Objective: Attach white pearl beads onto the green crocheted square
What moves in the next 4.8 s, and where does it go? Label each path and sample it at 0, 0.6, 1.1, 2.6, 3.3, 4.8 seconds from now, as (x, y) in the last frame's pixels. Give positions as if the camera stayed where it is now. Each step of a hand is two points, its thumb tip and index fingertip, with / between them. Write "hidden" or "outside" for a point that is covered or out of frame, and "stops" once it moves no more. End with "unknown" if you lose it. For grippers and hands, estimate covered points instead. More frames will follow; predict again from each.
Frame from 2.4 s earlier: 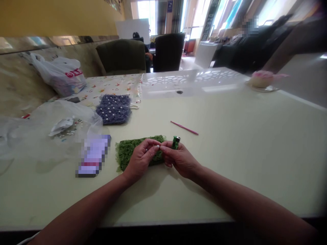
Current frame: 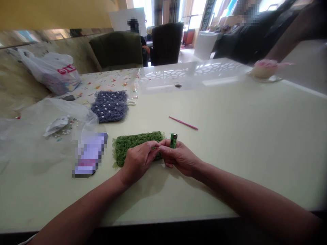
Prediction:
green lighter: (173, 140) (175, 140) (176, 141) (177, 140) (177, 140) (158, 147)
left hand: (159, 150)/(158, 147) (158, 149)/(159, 146) (157, 150)/(158, 149) (159, 149)/(158, 147) (159, 150)/(159, 147) (143, 138)/(151, 131)
right hand: (160, 146)/(160, 149) (161, 146)/(159, 149) (162, 146)/(162, 152) (162, 146)/(164, 151) (162, 147)/(163, 149) (153, 148)/(147, 144)

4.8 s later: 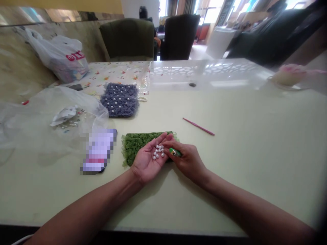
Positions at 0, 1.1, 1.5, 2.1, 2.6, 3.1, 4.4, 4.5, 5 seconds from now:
green lighter: (175, 152) (191, 144) (190, 143) (184, 135) (188, 135) (185, 148) (181, 151) stops
white pearl bead: hidden (169, 144) (169, 145) (160, 135) (160, 136) (168, 145) (171, 147) stops
left hand: (157, 140)/(166, 133) (168, 142)/(163, 151) (170, 143)/(170, 148) (163, 137)/(156, 141) (162, 137)/(157, 137) (168, 145)/(164, 145) (170, 148)/(167, 147) stops
right hand: (168, 152)/(162, 146) (170, 144)/(167, 143) (170, 145)/(167, 143) (183, 134)/(176, 142) (189, 127)/(184, 139) (181, 135)/(183, 154) (177, 143)/(182, 158) stops

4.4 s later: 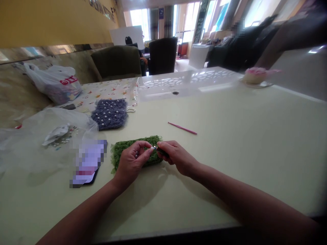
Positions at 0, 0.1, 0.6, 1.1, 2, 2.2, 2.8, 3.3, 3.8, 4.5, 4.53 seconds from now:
green lighter: (161, 151) (161, 151) (161, 151) (161, 169) (162, 169) (162, 169) (161, 170) (167, 168) (159, 165) (145, 160) (145, 160)
handful of white pearl beads: hidden hidden hidden hidden hidden hidden hidden (121, 150) (137, 155) stops
white pearl bead: (152, 148) (152, 148) (152, 149) (148, 133) (152, 141) stops
left hand: (152, 149)/(150, 149) (151, 149)/(150, 149) (151, 149)/(150, 149) (149, 133)/(147, 134) (151, 142)/(152, 140) (152, 143)/(153, 141) (149, 138)/(149, 136) (128, 134)/(128, 134) (134, 143)/(139, 137) stops
right hand: (157, 144)/(163, 157) (157, 144)/(163, 157) (157, 143)/(164, 156) (158, 176)/(154, 159) (159, 175)/(156, 161) (159, 175)/(156, 161) (159, 176)/(156, 160) (163, 167)/(156, 154) (153, 161)/(146, 157) (142, 162)/(135, 159) (141, 162)/(135, 159)

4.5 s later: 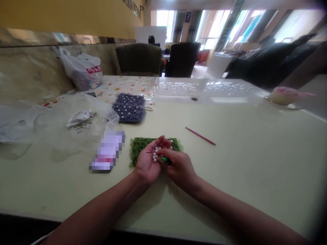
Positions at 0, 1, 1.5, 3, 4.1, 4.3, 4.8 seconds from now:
green lighter: (165, 159) (188, 144) (186, 141) (182, 153) (184, 150) (185, 152) (184, 152)
left hand: (157, 142)/(163, 137) (173, 147)/(171, 147) (171, 145)/(168, 144) (172, 147)/(169, 145) stops
right hand: (161, 160)/(155, 157) (176, 143)/(178, 149) (180, 138)/(176, 147) (180, 142)/(184, 156) (182, 137)/(180, 156) (182, 141)/(184, 156) (182, 145)/(185, 157)

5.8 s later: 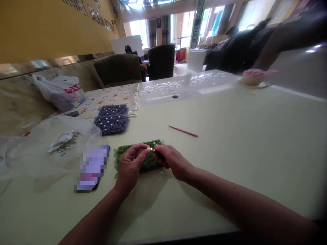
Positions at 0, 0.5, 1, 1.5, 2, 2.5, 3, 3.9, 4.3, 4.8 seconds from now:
green lighter: (158, 154) (168, 161) (165, 168) (164, 168) (164, 168) (164, 167) (164, 168) (167, 164) stops
green crocheted square: (141, 157) (141, 157) (141, 157) (141, 157) (141, 157) (141, 157) (141, 157) (142, 164) stops
white pearl bead: (150, 149) (131, 140) (142, 147) (145, 149) (144, 145) (143, 148) (145, 147) (145, 153) stops
left hand: (148, 151)/(147, 148) (134, 141)/(133, 140) (142, 148)/(142, 147) (144, 149)/(146, 148) (143, 147)/(144, 145) (142, 149)/(142, 148) (144, 147)/(146, 147) (143, 156)/(143, 157) (146, 154)/(147, 152) (146, 154)/(146, 154)
right hand: (155, 147)/(160, 159) (155, 165)/(156, 156) (156, 180)/(156, 160) (155, 177)/(157, 162) (156, 176)/(156, 161) (161, 174)/(155, 158) (162, 173)/(156, 161) (166, 168)/(168, 166) (165, 168)/(168, 166) (165, 168)/(166, 165)

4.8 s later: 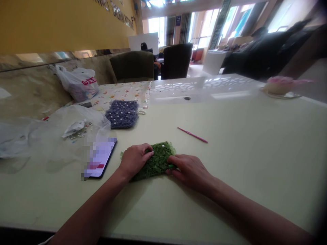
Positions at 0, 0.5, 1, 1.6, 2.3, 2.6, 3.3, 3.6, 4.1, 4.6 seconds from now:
green lighter: (172, 167) hidden hidden (176, 156) (161, 184) (171, 171) (178, 151) (179, 155) stops
green crocheted square: (151, 162) (144, 160) stops
left hand: (152, 152)/(152, 152) (152, 151)/(152, 152) (152, 151)/(151, 152) (139, 140)/(142, 136) (140, 140)/(143, 140) (147, 143)/(149, 146) (171, 168)/(172, 166) (163, 154)/(162, 154) (163, 157)/(163, 155) (163, 158)/(163, 156)
right hand: (170, 169)/(171, 166) (168, 161)/(163, 147) (168, 161)/(163, 148) (166, 158)/(165, 158) (165, 180)/(164, 184) (162, 168)/(167, 174) (171, 143)/(168, 157) (165, 153)/(167, 160) (166, 155)/(166, 158) (166, 156)/(167, 162)

